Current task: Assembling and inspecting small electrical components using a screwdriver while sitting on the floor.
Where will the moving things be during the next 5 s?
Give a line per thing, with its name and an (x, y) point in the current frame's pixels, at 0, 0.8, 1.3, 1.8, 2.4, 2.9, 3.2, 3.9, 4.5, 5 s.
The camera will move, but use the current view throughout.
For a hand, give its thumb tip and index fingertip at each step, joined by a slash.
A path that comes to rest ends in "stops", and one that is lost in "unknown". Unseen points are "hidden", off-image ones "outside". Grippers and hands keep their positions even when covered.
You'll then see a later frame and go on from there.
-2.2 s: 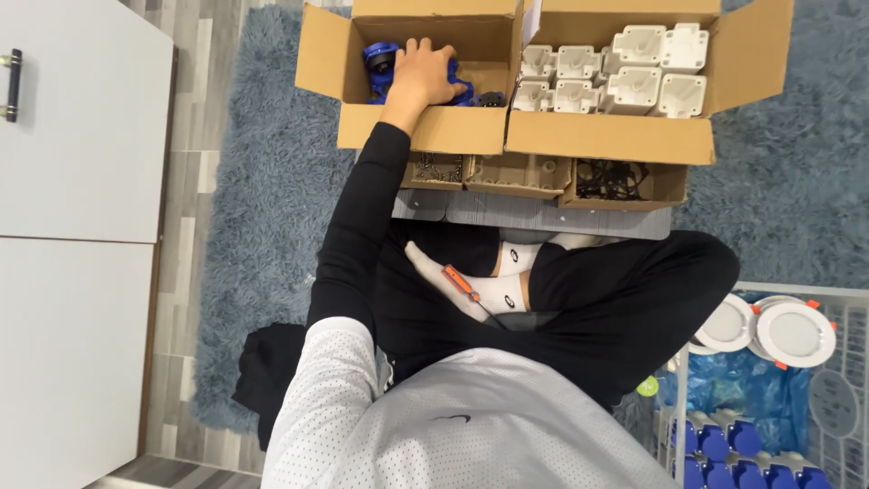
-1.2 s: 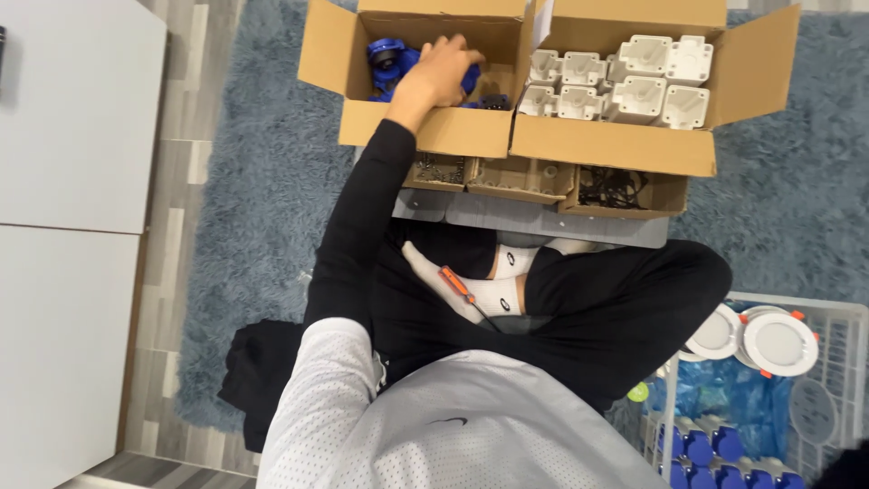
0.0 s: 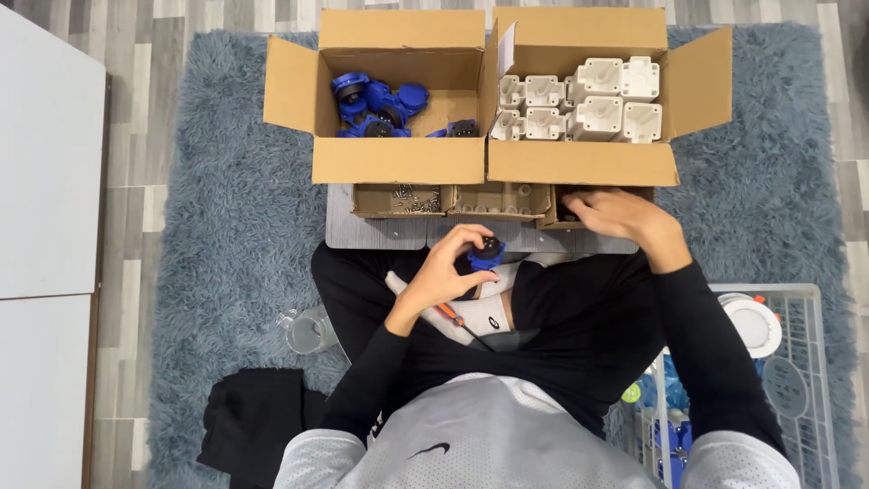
blue socket with flip lid: (485, 251) (484, 245) (486, 238) stops
black rubber gasket: hidden (607, 200) (612, 217) (499, 239) (492, 237) (493, 233) (492, 235) stops
left hand: (495, 279)/(479, 252) (499, 263)/(492, 247) (483, 264)/(467, 244) (485, 255)/(494, 256) (478, 241)/(484, 241) (477, 238)/(486, 240) (475, 240)/(483, 241) (481, 249)/(482, 249) (502, 260)/(481, 219) (503, 259)/(479, 226)
right hand: (563, 200)/(574, 209) (599, 212)/(592, 184) (615, 230)/(619, 215) (509, 260)/(519, 236) (506, 243)/(502, 240) (506, 238)/(503, 237) (509, 244)/(505, 240) (513, 248)/(505, 247) stops

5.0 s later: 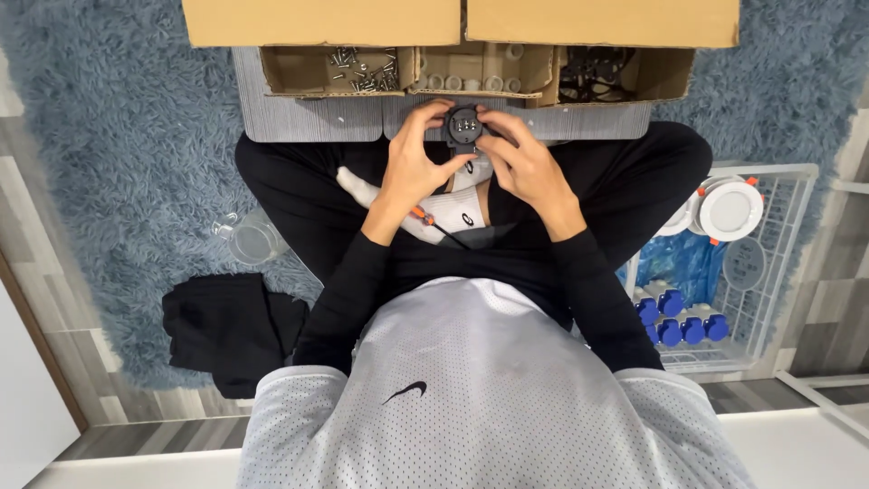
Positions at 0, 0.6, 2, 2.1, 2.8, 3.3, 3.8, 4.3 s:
blue socket with flip lid: (463, 129) (459, 140) (458, 179) (461, 180) (439, 190) (427, 173) (388, 160) (382, 157)
white plastic socket housing: outside outside (483, 194) (486, 195) (462, 203) (430, 158) (416, 163) (410, 165)
left hand: (477, 151)/(448, 106) (467, 177)/(440, 118) (469, 223)/(462, 173) (470, 223)/(466, 172) (462, 199)/(458, 132) (455, 187)/(427, 114) (393, 163)/(401, 118) (389, 148)/(403, 120)
right hand: (484, 141)/(477, 141) outside (460, 214)/(484, 132) (461, 212)/(478, 138) (445, 212)/(455, 160) (446, 193)/(452, 122) (489, 110)/(481, 70) (444, 45)/(463, 52)

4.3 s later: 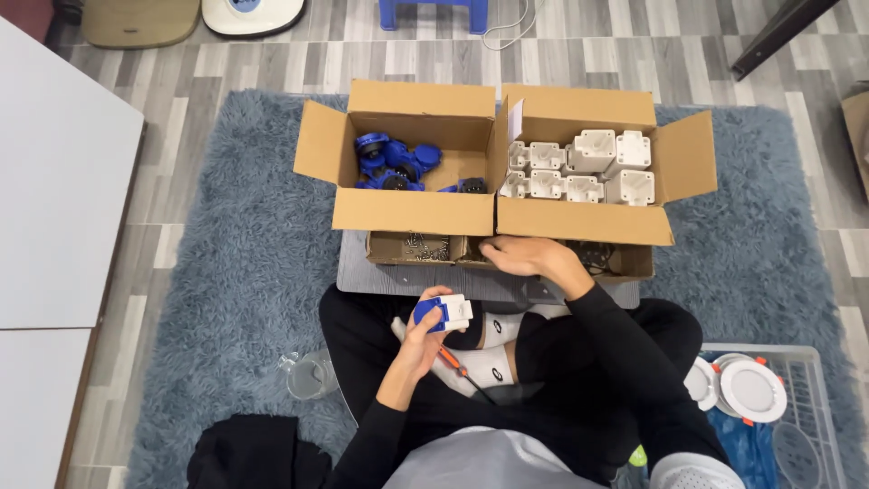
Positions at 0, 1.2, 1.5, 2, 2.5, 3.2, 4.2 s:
blue socket with flip lid: (430, 315) (435, 308) (443, 308) (460, 318) (492, 360) (465, 326) (473, 290)
white plastic socket housing: (455, 311) (458, 303) (464, 303) (469, 303) (490, 338) (474, 312) (473, 293)
small translucent cable plug: hidden (505, 258) (479, 302) (488, 309) hidden hidden hidden
orange-handled screwdriver: (460, 369) (460, 369) (460, 369) (460, 369) (460, 369) (460, 369) (536, 339)
left hand: (438, 307)/(447, 291) (445, 300)/(449, 285) (457, 305)/(454, 285) (490, 332)/(473, 297) (514, 362)/(497, 326) (496, 343)/(473, 305) (487, 300)/(463, 281)
right hand: (479, 244)/(490, 252) (505, 269)/(498, 253) (491, 311)/(481, 301) (492, 320)/(490, 315) (503, 318)/(493, 325) (463, 357)/(466, 349) (535, 353)/(549, 313)

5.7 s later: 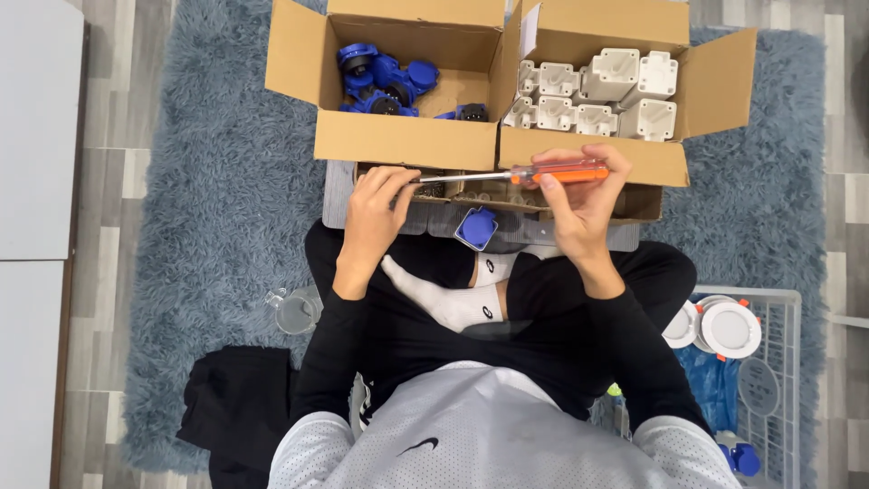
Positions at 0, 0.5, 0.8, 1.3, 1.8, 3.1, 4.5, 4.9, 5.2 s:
orange-handled screwdriver: (523, 175) (540, 172) (538, 175) (546, 176) (547, 187) (519, 194) (507, 201) (508, 210) (507, 195)
small metal screw: (414, 181) (422, 178) (422, 183) (431, 181) (443, 195) (490, 225) hidden hidden hidden
left hand: (416, 183)/(421, 174) (418, 178)/(417, 165) (426, 185)/(419, 179) (422, 183)/(432, 177) (433, 197)/(442, 195) (486, 250)/(479, 216) stops
right hand: (545, 173)/(588, 144) (566, 166)/(610, 143) (564, 170)/(610, 145) (571, 174)/(620, 148) (564, 192)/(619, 153) (527, 201)/(530, 150) (473, 196)/(489, 155) (524, 215)/(492, 157) (496, 197)/(493, 153)

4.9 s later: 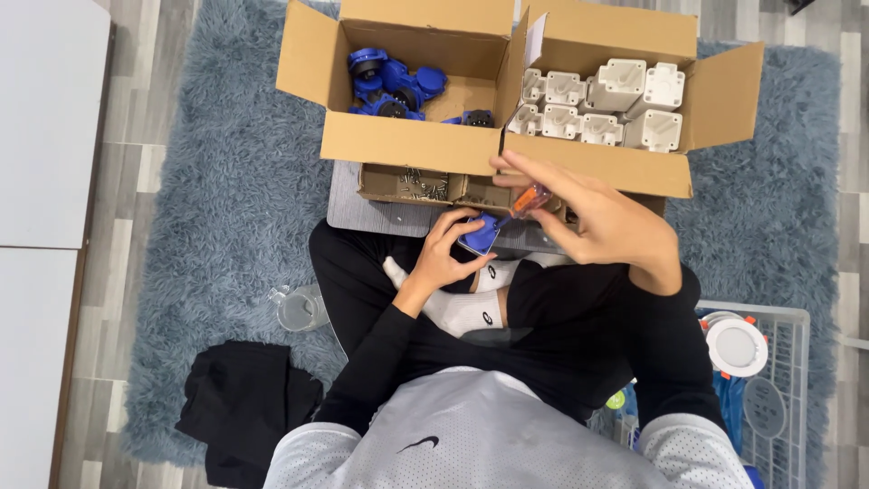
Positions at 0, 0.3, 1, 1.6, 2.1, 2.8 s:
right hand: (537, 213)/(507, 153) (509, 195)/(508, 151) (534, 218)/(505, 165) (489, 202)/(496, 157) (499, 201)/(517, 168) (519, 221)/(506, 177)

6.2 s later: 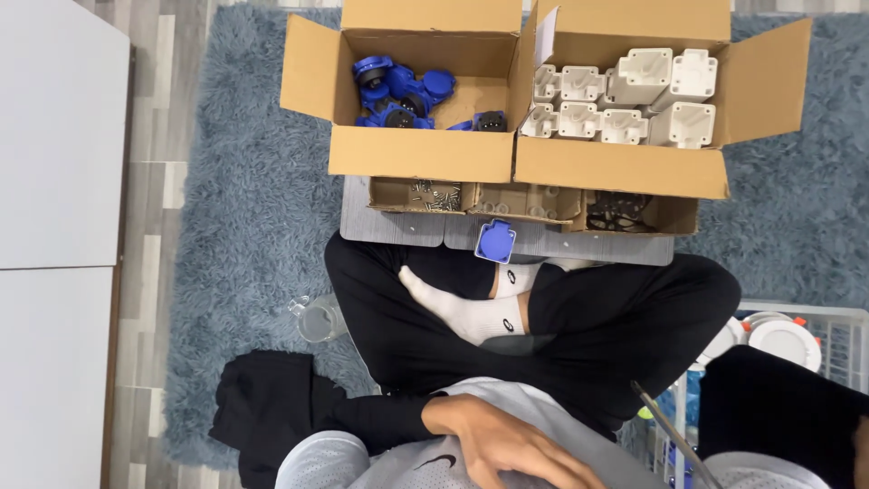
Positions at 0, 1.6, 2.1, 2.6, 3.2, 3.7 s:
orange-handled screwdriver: hidden hidden hidden (751, 410) (574, 324) (565, 317)
left hand: outside outside/(591, 480) outside/(597, 482) (557, 486)/(603, 473) (570, 345)/(574, 327) (563, 339)/(563, 316)

